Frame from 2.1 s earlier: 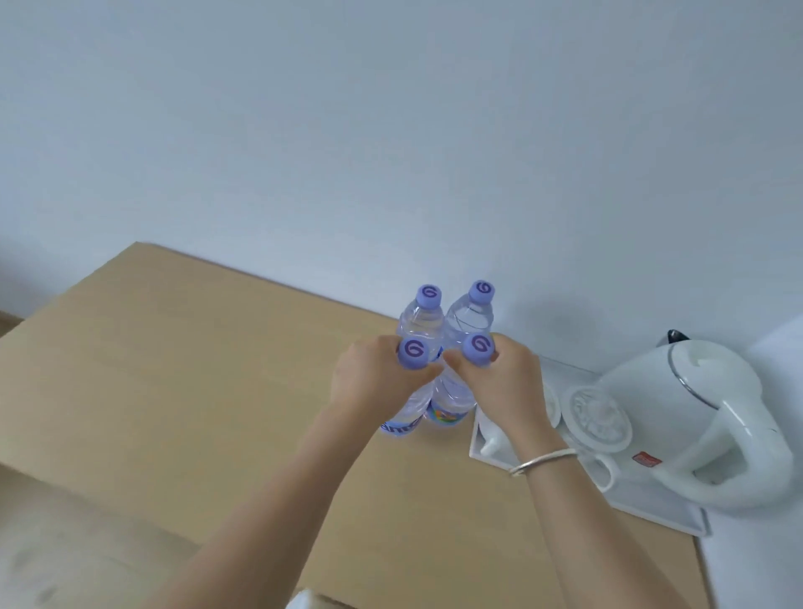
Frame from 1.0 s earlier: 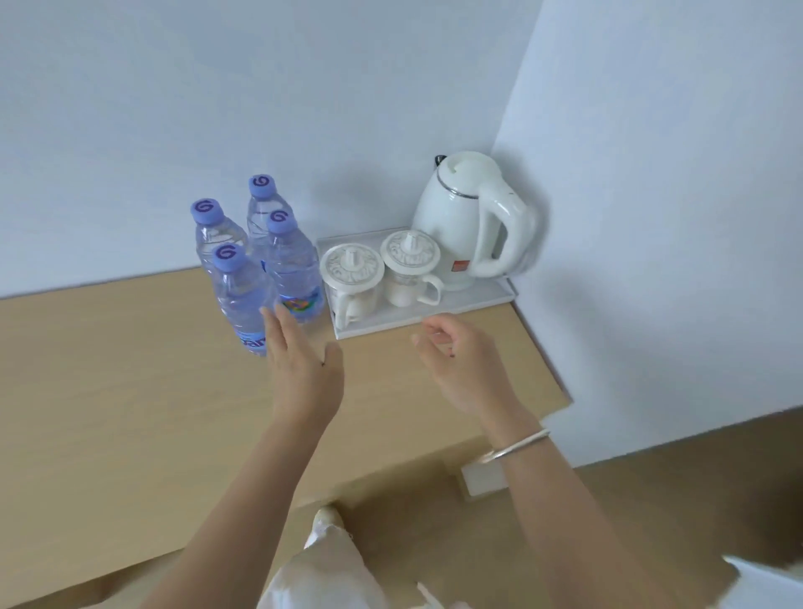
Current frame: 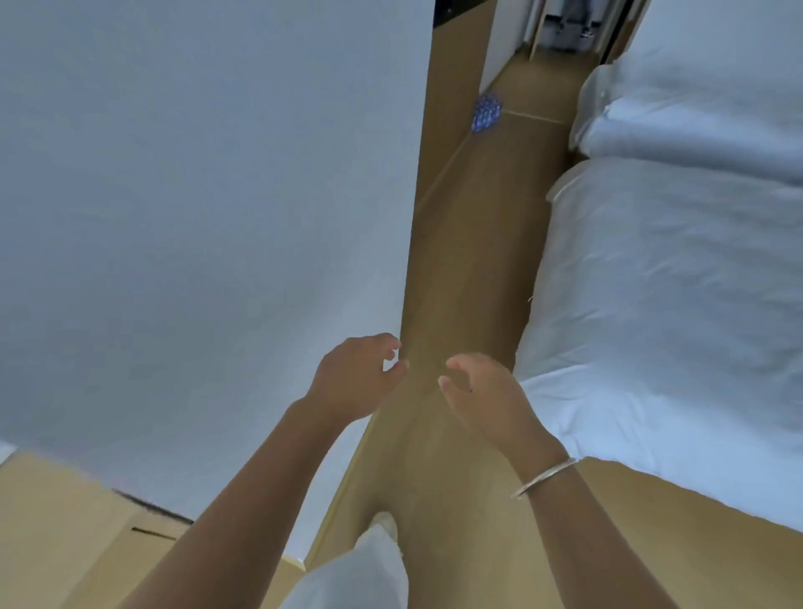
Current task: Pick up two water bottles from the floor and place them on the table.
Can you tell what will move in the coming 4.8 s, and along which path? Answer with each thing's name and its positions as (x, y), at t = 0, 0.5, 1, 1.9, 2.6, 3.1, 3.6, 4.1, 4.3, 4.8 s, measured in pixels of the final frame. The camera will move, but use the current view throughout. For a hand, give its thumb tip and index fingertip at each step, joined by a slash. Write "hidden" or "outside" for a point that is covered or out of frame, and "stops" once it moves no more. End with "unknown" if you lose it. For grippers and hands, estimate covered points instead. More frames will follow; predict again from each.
left hand: (404, 354)/(399, 341) (473, 231)/(468, 230) (532, 164)/(525, 164) (520, 87)/(515, 88) (548, 56)/(542, 59) (542, 44)/(538, 46) (538, 37)/(534, 40) (542, 32)/(537, 35) (537, 33)/(533, 37) (524, 32)/(522, 34)
right hand: (445, 371)/(446, 363) (499, 243)/(502, 240) (555, 165)/(555, 163) (540, 95)/(541, 99) (570, 60)/(570, 61) (559, 47)/(558, 49) (554, 42)/(554, 45) (559, 30)/(558, 33) (553, 29)/(552, 32) (539, 26)/(538, 28)

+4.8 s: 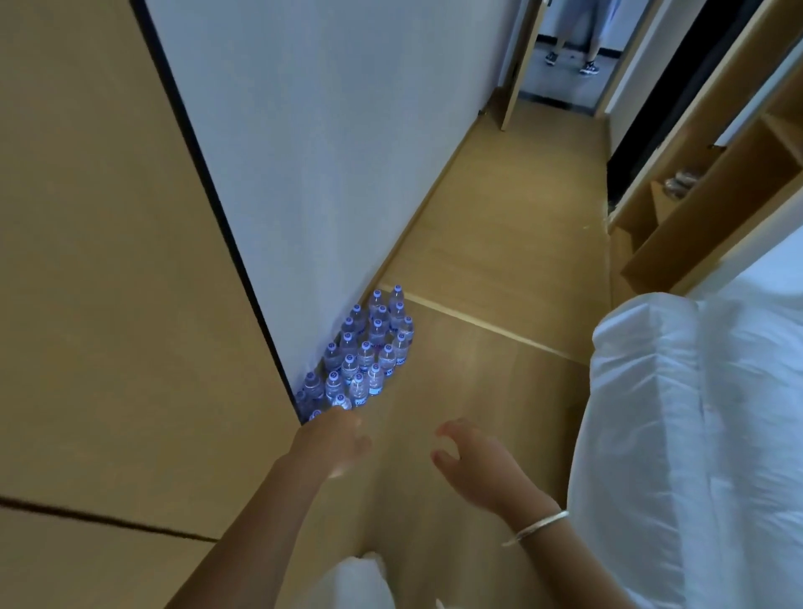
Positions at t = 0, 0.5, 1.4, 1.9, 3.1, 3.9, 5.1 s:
clear water bottle with purple cap: (341, 402) (341, 402) (341, 402) (347, 399) (306, 561) hidden hidden
clear water bottle with purple cap: (375, 378) (375, 378) (375, 378) (378, 381) (273, 468) hidden hidden
left hand: (363, 435)/(351, 440) (373, 365)/(363, 365) (358, 399)/(332, 410) (358, 397)/(344, 402) (315, 541)/(285, 606) unknown
right hand: (432, 446)/(432, 425) (426, 354)/(424, 356) (382, 383)/(383, 364) (375, 388)/(375, 371) (298, 501)/(262, 466) unknown

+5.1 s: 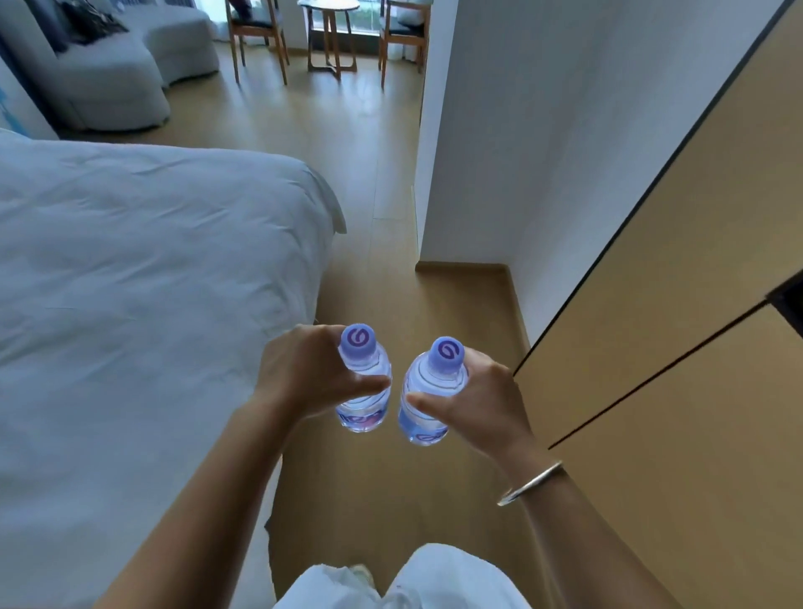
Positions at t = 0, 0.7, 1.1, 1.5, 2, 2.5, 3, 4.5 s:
clear water bottle with purple cap: (363, 379) (391, 153) (374, 103) (347, 57) (353, 33) (367, 7) outside outside
clear water bottle with purple cap: (432, 392) (426, 164) (402, 120) (374, 79) (374, 54) (388, 28) (389, 6) outside
left hand: (389, 379)/(364, 352) (403, 157)/(384, 162) (387, 104)/(370, 118) (358, 72)/(349, 64) (364, 46)/(350, 45) (374, 14)/(365, 23) outside outside
right hand: (410, 393)/(433, 371) (413, 158)/(424, 164) (388, 120)/(399, 119) (365, 80)/(374, 78) (366, 54)/(374, 55) (381, 26)/(387, 29) (384, 6)/(391, 7) outside

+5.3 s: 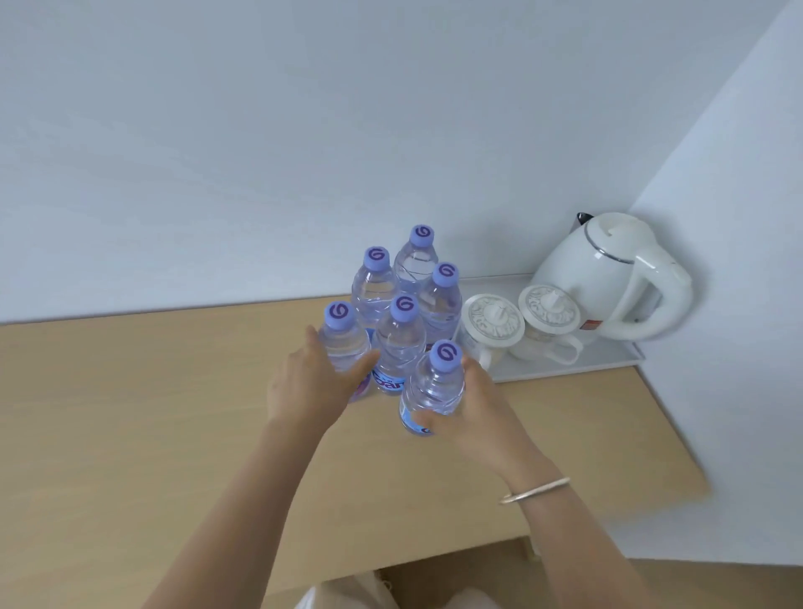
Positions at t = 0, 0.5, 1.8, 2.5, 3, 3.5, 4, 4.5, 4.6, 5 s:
clear water bottle with purple cap: (346, 352) (366, 382) hidden hidden hidden hidden hidden hidden hidden hidden
clear water bottle with purple cap: (433, 389) (444, 404) hidden hidden hidden hidden hidden hidden hidden hidden
left hand: (375, 348)/(325, 347) (545, 496)/(517, 495) outside outside outside outside outside outside outside outside
right hand: (410, 411)/(427, 370) (636, 568)/(635, 512) outside outside outside outside outside outside outside outside

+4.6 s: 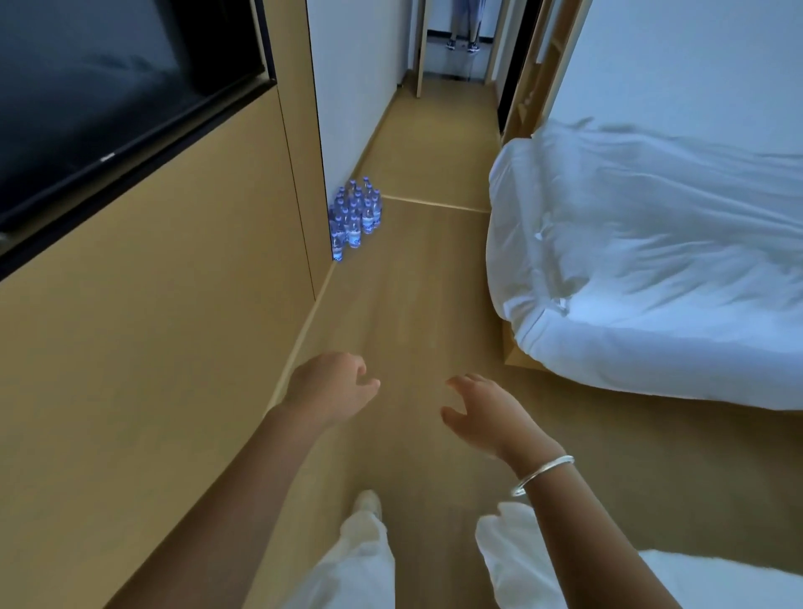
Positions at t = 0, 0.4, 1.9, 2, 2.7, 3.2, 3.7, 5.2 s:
clear water bottle with purple cap: (336, 247) (336, 247) (336, 247) (336, 247) (336, 247) (335, 245) (343, 231) (424, 159)
clear water bottle with purple cap: (354, 231) (354, 231) (354, 231) (354, 231) (354, 231) (354, 231) (360, 221) (399, 140)
left hand: (380, 373)/(363, 364) (373, 222)/(362, 224) (363, 104)/(359, 107) (361, 104)/(358, 108) (347, 198)/(335, 203) (343, 235)/(335, 248) (349, 226)/(339, 230) (424, 147)/(424, 151)
right hand: (440, 404)/(444, 377) (429, 257)/(434, 246) (385, 109)/(384, 110) (382, 108)/(381, 110) (375, 170)/(377, 178) (362, 229)/(353, 224) (364, 222)/(355, 218) (410, 138)/(392, 140)

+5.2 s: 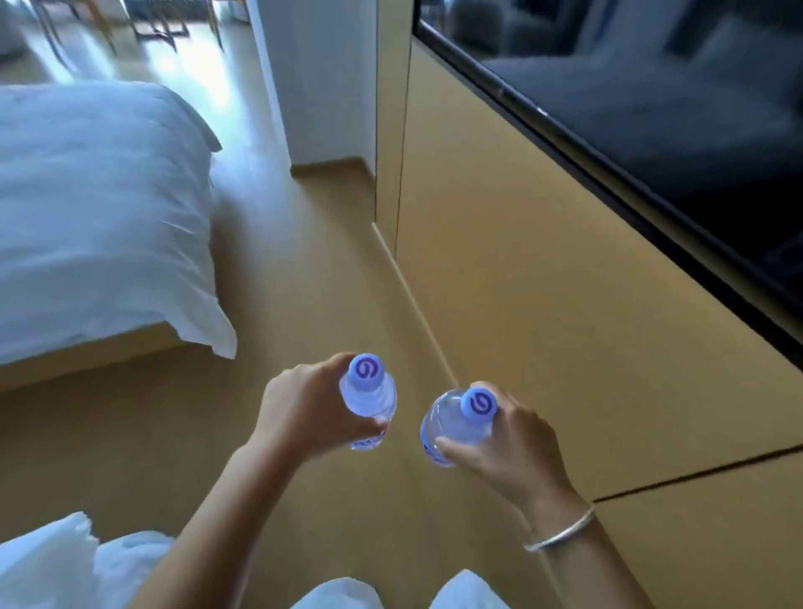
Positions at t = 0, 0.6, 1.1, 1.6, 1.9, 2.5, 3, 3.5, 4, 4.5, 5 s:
clear water bottle with purple cap: (369, 399) (299, 251) (284, 172) (244, 108) (231, 83) (223, 38) (190, 13) outside outside outside outside
clear water bottle with purple cap: (454, 424) (346, 212) (319, 134) (263, 72) (249, 50) (242, 10) outside outside outside outside outside
left hand: (383, 416)/(366, 378) (310, 230)/(288, 212) (292, 138)/(274, 137) (244, 81)/(233, 73) (229, 50)/(222, 56) (224, 10)/(216, 11) outside outside outside outside outside
right hand: (433, 434)/(460, 402) (339, 224)/(348, 204) (313, 144)/(319, 132) (257, 78)/(264, 70) (242, 53)/(251, 48) (238, 13)/(243, 10) outside outside outside outside outside

